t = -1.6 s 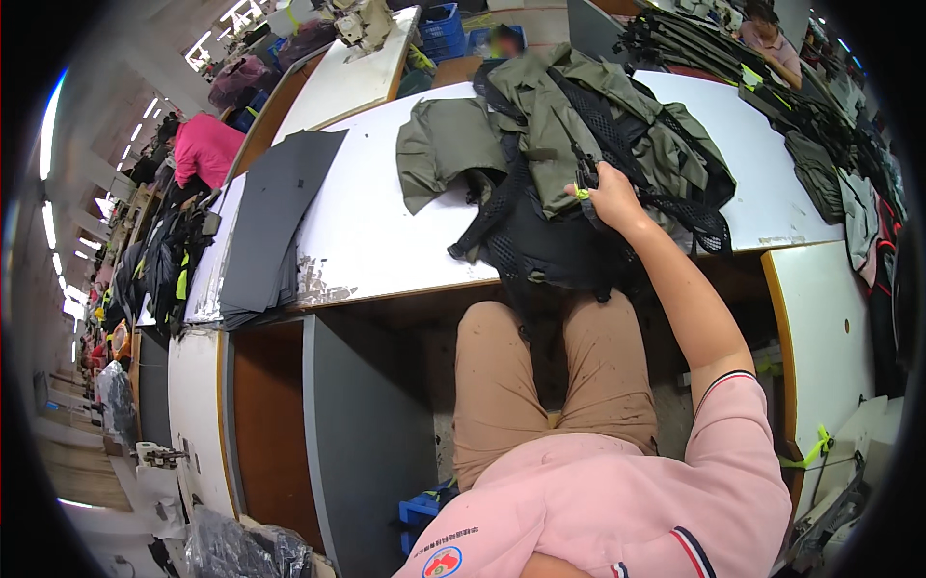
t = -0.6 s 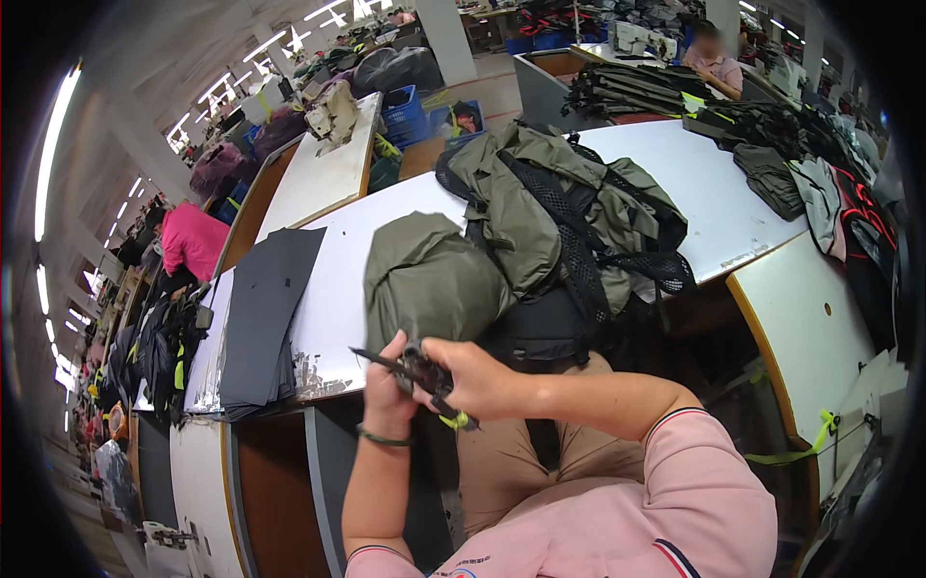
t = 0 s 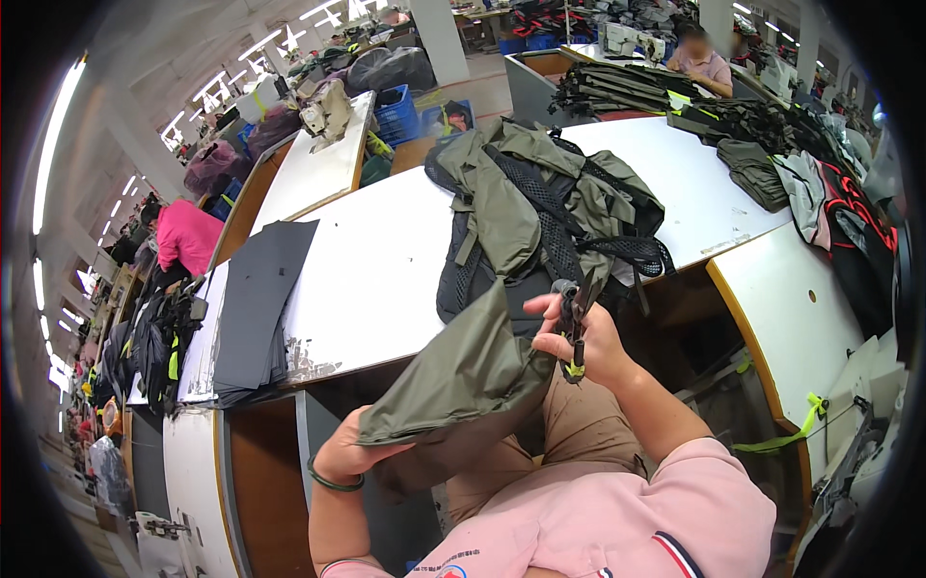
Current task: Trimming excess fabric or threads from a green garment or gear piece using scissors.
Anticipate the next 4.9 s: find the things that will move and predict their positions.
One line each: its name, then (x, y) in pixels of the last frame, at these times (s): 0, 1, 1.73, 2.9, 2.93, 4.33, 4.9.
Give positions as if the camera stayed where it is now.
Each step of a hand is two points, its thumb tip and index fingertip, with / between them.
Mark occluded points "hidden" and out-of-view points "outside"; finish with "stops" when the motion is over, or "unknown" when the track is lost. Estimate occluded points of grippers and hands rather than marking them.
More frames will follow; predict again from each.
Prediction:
black scissors with neon-yellow tie: (573, 318) (560, 365) (563, 358) (577, 370) (579, 372) (554, 380) (580, 364)
olive-green and black backpack piece: (460, 383) (471, 417) (485, 414) (476, 429) (476, 429) (466, 438) (479, 433)
left hand: (407, 446)/(412, 413) (422, 461)/(424, 441) (494, 414)/(492, 407) (500, 429)/(495, 417) (500, 429)/(496, 417) (507, 433)/(509, 406) (492, 428)/(500, 410)
right hand: (535, 344)/(551, 319) (548, 403)/(553, 385) (546, 392)/(553, 378) (584, 395)/(595, 362) (591, 397)/(601, 362) (574, 393)/(579, 359) (596, 352)/(604, 335)

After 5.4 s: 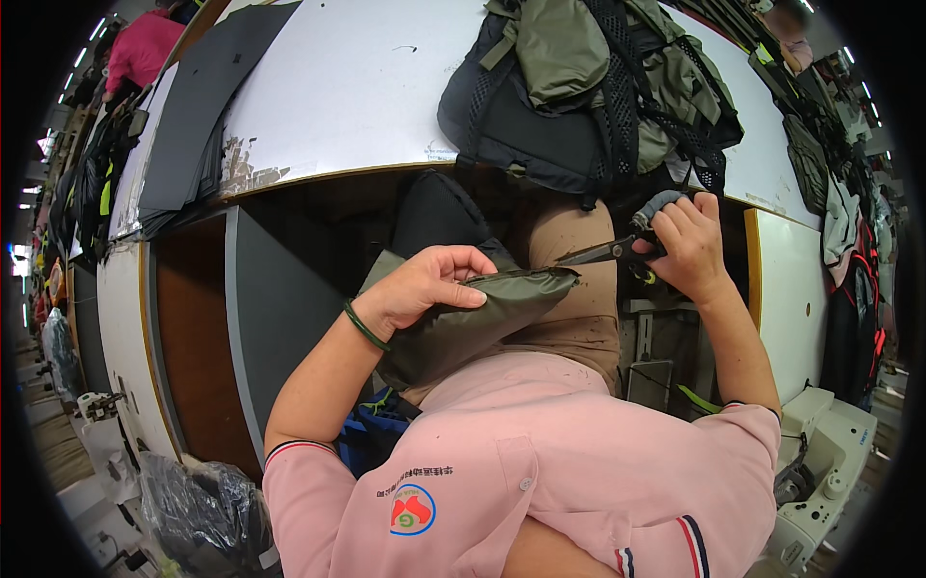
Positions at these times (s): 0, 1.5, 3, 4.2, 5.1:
black scissors with neon-yellow tie: (619, 250) (574, 309) (559, 299) (628, 302) (624, 274)
olive-green and black backpack piece: hidden (435, 275) (436, 272) (472, 283) (486, 301)
right hand: (640, 239)/(661, 233) (564, 335)/(580, 312) (536, 348)/(538, 320) (586, 356)/(597, 323) (599, 283)/(608, 271)

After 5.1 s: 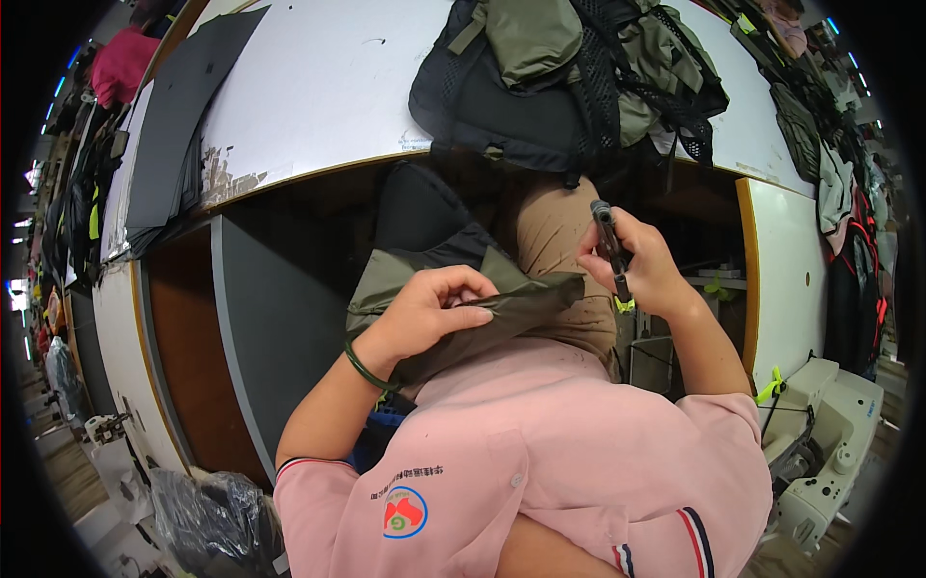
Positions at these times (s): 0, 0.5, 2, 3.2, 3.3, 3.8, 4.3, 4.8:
black scissors with neon-yellow tie: (612, 251) (578, 253) (564, 294) (567, 284) (569, 294) (562, 303) (569, 271) (554, 281)
olive-green and black backpack piece: (470, 289) (473, 299) (445, 283) (459, 275) (462, 274) (463, 277) stops
left hand: (488, 318)/(491, 298) (482, 304)/(495, 280) (417, 341)/(424, 344) (443, 344)/(459, 337) (444, 345)/(460, 337) (449, 353)/(468, 343) (457, 336)/(467, 323) (462, 326)/(483, 307)
right hand: (587, 263)/(595, 249) (573, 267)/(568, 249) (578, 309)/(589, 281) (574, 316)/(600, 272) (586, 321)/(611, 277) (587, 319)/(604, 277) (584, 304)/(608, 267) (580, 310)/(599, 264)

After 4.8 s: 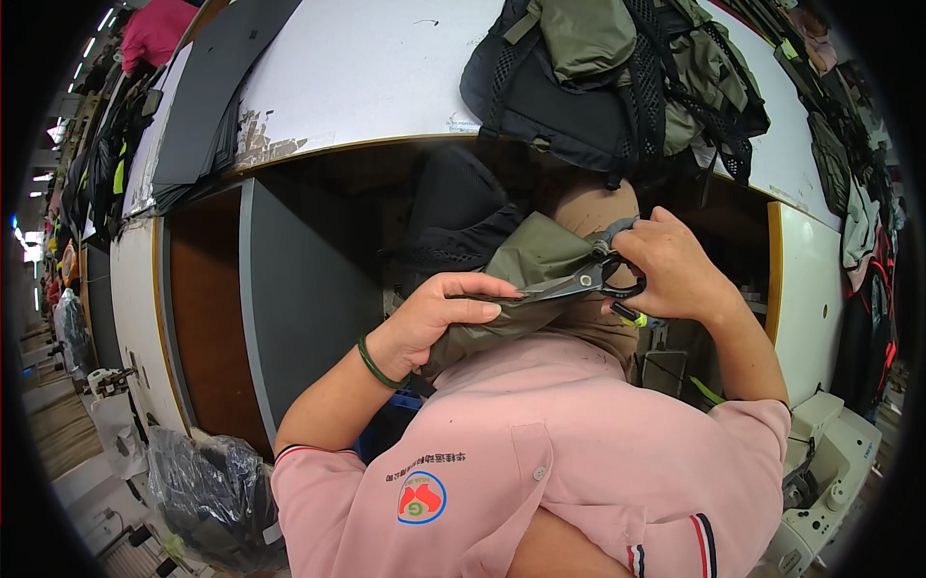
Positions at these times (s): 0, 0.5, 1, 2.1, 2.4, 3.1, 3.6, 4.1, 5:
black scissors with neon-yellow tie: (589, 279) (587, 281) (598, 256) (579, 260) (578, 259) (578, 273) (577, 278) (590, 268) (576, 288)
olive-green and black backpack piece: (506, 267) (505, 269) (508, 269) (509, 278) (511, 284) (517, 287) (518, 288) (510, 267) (511, 267)
left hand: (496, 313)/(517, 296) (495, 311)/(518, 296) (499, 310)/(521, 293) (508, 300)/(505, 269) (515, 302)/(508, 277) (518, 314)/(508, 285) (520, 318)/(508, 290) (493, 306)/(470, 309) (478, 313)/(471, 323)
right hand: (611, 311)/(635, 267) (610, 293)/(631, 261) (602, 291)/(628, 262) (612, 246)/(628, 238) (615, 243)/(631, 240) (597, 298)/(618, 262) (594, 309)/(619, 272) (600, 310)/(623, 274) (607, 280)/(622, 261)

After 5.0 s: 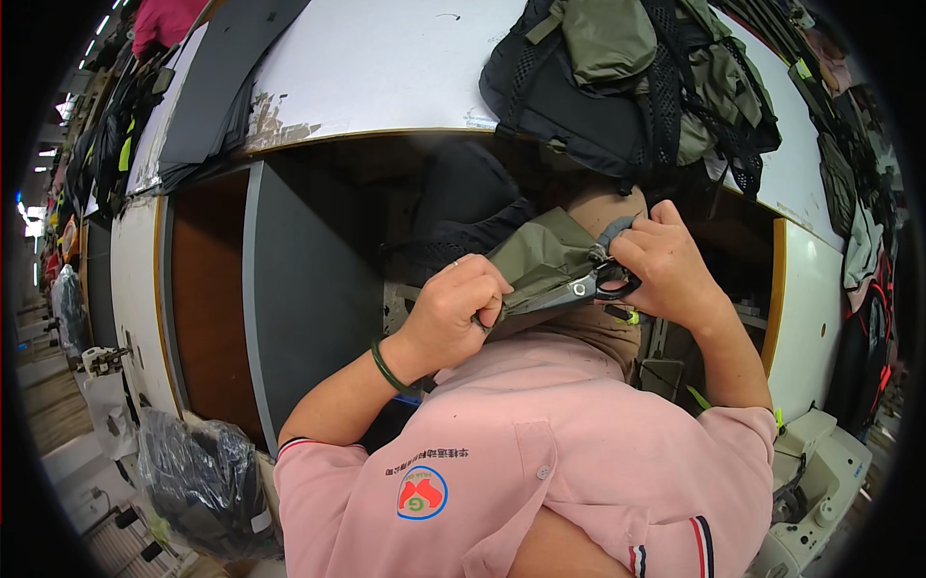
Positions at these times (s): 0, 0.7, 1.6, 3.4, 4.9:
black scissors with neon-yellow tie: (583, 288) (677, 65) (540, 305) (656, 211) (702, 215)
olive-green and black backpack piece: (593, 74) (600, 47) (566, 120) (456, 233) (530, 243)
left hand: (485, 307)/(478, 316) (321, 456)/(329, 447) (481, 111)/(487, 97) (309, 239)/(296, 220) (510, 228)/(505, 219)
right hand: (614, 282)/(630, 263) (657, 64)/(684, 73) (522, 350)/(523, 323) (621, 218)/(634, 215) (647, 244)/(665, 230)

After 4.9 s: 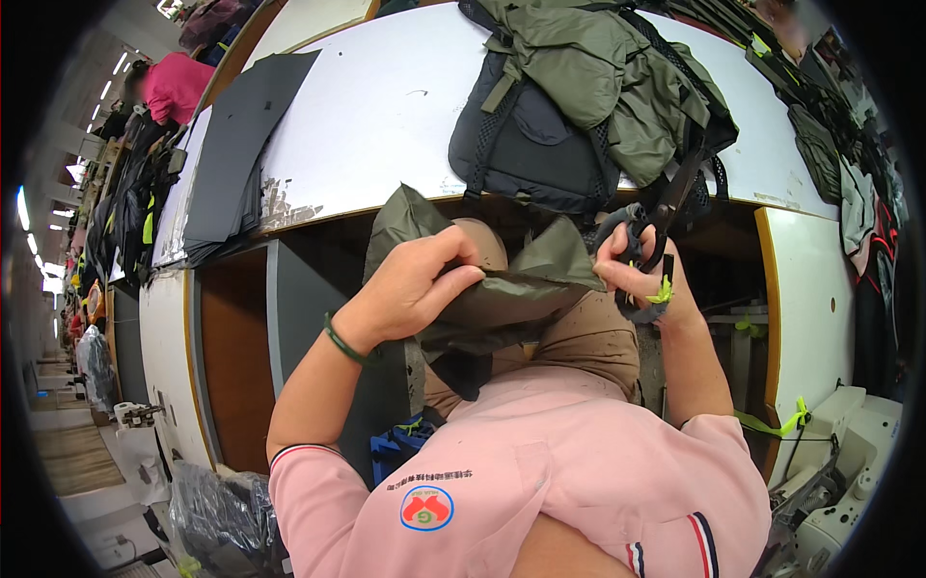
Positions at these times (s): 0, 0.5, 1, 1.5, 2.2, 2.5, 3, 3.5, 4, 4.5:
black scissors with neon-yellow tie: (654, 231) (610, 251) (605, 266) (607, 271) (613, 253) (579, 308) (573, 313) (574, 315) (581, 320) (581, 334)
olive-green and black backpack piece: (485, 289) (489, 316) (481, 331) (482, 330) (477, 332) (473, 318) (465, 316) (466, 312) (467, 315) (479, 309)
left hand: (476, 279)/(471, 273) (503, 306)/(499, 294) (496, 312)/(518, 294) (499, 311)/(520, 295) (509, 324)/(528, 300) (523, 335)/(539, 285) (522, 339)/(541, 285) (523, 339)/(544, 285) (521, 342)/(545, 288) (486, 319)/(471, 317)
right hand: (606, 271)/(622, 254) (570, 311)/(582, 284) (620, 292)/(641, 249) (637, 264)/(644, 237) (624, 297)/(643, 258) (600, 343)/(618, 300) (588, 356)/(614, 314) (582, 360)/(605, 319) (584, 357)/(604, 318) (566, 358)/(579, 336)

